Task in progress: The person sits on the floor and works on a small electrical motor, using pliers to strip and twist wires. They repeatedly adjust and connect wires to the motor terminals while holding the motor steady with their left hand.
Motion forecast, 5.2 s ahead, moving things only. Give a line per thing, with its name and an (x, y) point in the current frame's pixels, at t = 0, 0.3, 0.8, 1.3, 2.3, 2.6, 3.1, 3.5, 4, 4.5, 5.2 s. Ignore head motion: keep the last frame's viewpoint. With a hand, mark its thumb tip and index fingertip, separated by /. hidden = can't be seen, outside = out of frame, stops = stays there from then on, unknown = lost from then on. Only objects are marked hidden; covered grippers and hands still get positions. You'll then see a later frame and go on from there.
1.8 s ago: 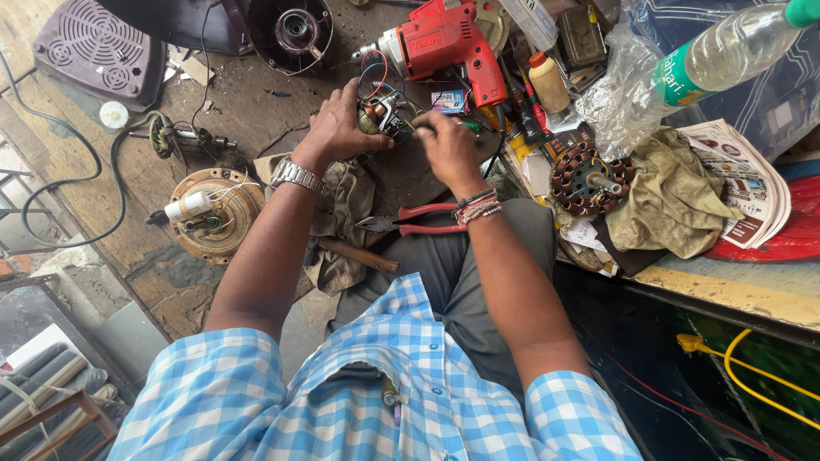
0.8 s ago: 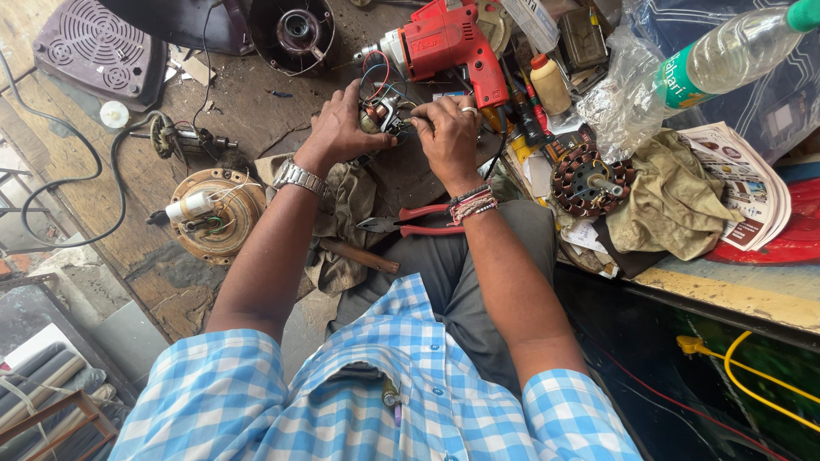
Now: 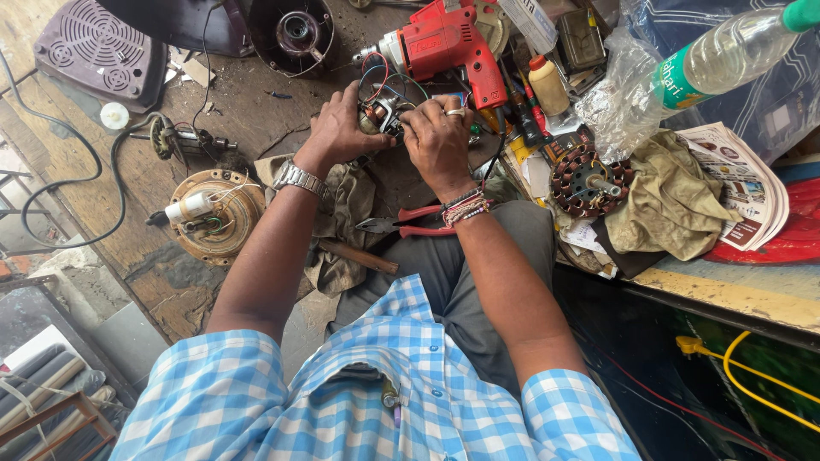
right hand: (402, 126)/(403, 118) (400, 124)/(402, 116) (402, 124)/(402, 117) (407, 133)/(413, 128) (404, 133)/(414, 133) stops

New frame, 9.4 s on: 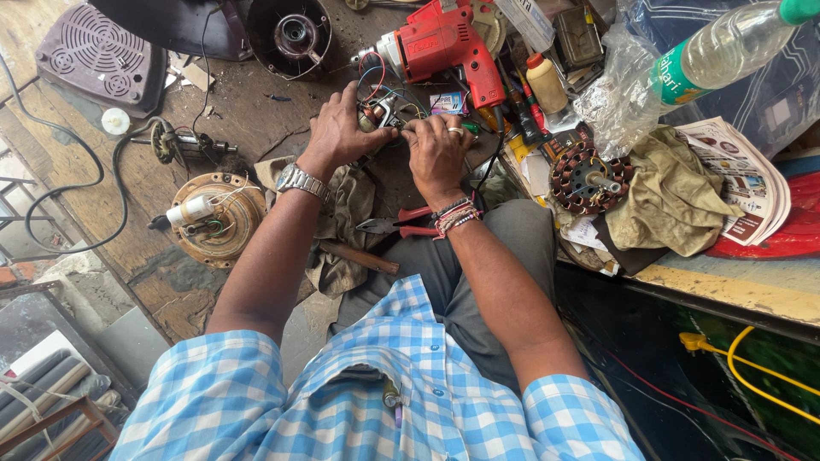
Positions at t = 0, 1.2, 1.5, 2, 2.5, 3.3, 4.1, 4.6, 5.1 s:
right hand: (402, 133)/(408, 128) (400, 134)/(406, 127) (401, 135)/(407, 129) (402, 136)/(410, 125) (404, 144)/(415, 150) (403, 129)/(410, 139) (401, 128)/(409, 134) stops

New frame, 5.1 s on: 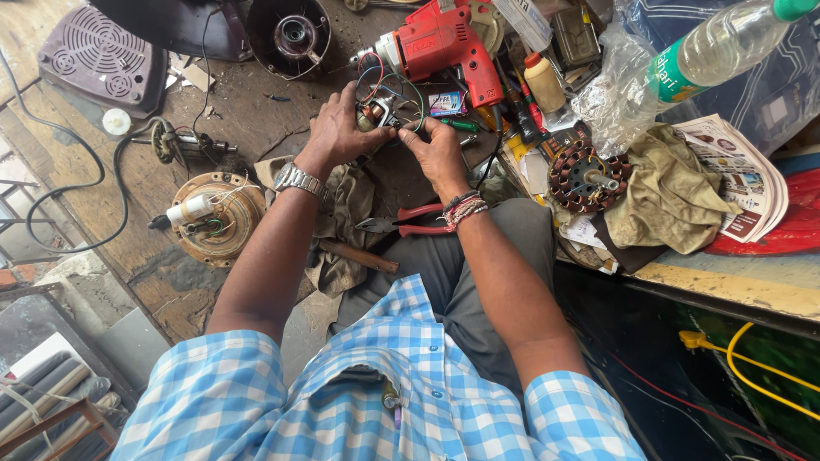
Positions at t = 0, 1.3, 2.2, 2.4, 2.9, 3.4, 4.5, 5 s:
small electric motor with coloured wires: (374, 115) (373, 113) (374, 113) (375, 112) (373, 113) (373, 118) (373, 131) (373, 132)
left hand: (390, 136)/(351, 81) (391, 137)/(348, 81) (394, 139)/(348, 65) (393, 140)/(349, 66) (390, 140)/(348, 65) (386, 140)/(352, 69) (404, 121)/(397, 121) (400, 127)/(395, 118)
right hand: (400, 131)/(403, 132) (420, 121)/(426, 122) (411, 123)/(415, 120) (404, 122)/(408, 118) (401, 121)/(408, 118) (410, 121)/(409, 122) (415, 126)/(412, 124) (409, 130)/(409, 124)

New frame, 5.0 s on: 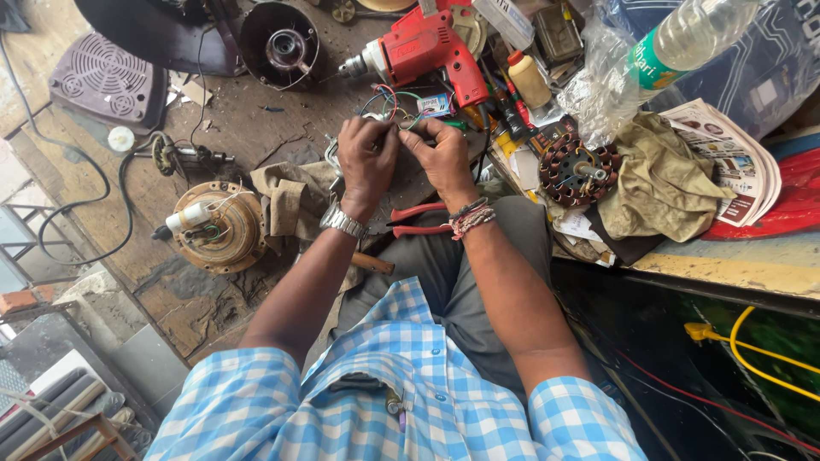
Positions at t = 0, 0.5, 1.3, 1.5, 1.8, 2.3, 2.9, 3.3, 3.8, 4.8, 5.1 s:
left hand: (394, 132)/(388, 123) (389, 166)/(350, 98) (380, 151)/(355, 105) (382, 149)/(353, 101) (382, 149)/(345, 95) (381, 145)/(354, 74) (382, 145)/(346, 71) (382, 145)/(345, 75) (382, 146)/(346, 76) (386, 135)/(348, 77) (389, 132)/(348, 77)

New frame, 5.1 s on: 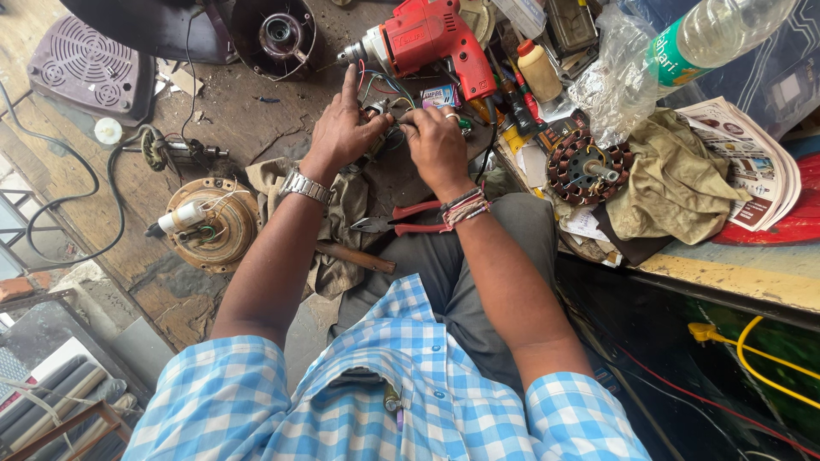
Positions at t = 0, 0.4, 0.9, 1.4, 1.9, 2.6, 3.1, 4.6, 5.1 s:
right hand: (402, 126)/(406, 118) (414, 135)/(417, 128) (392, 129)/(393, 128) (394, 130)/(404, 123) (398, 125)/(394, 128) (399, 131)/(411, 122) (404, 123)/(402, 129) (398, 121)/(398, 124) (397, 132)/(408, 120)

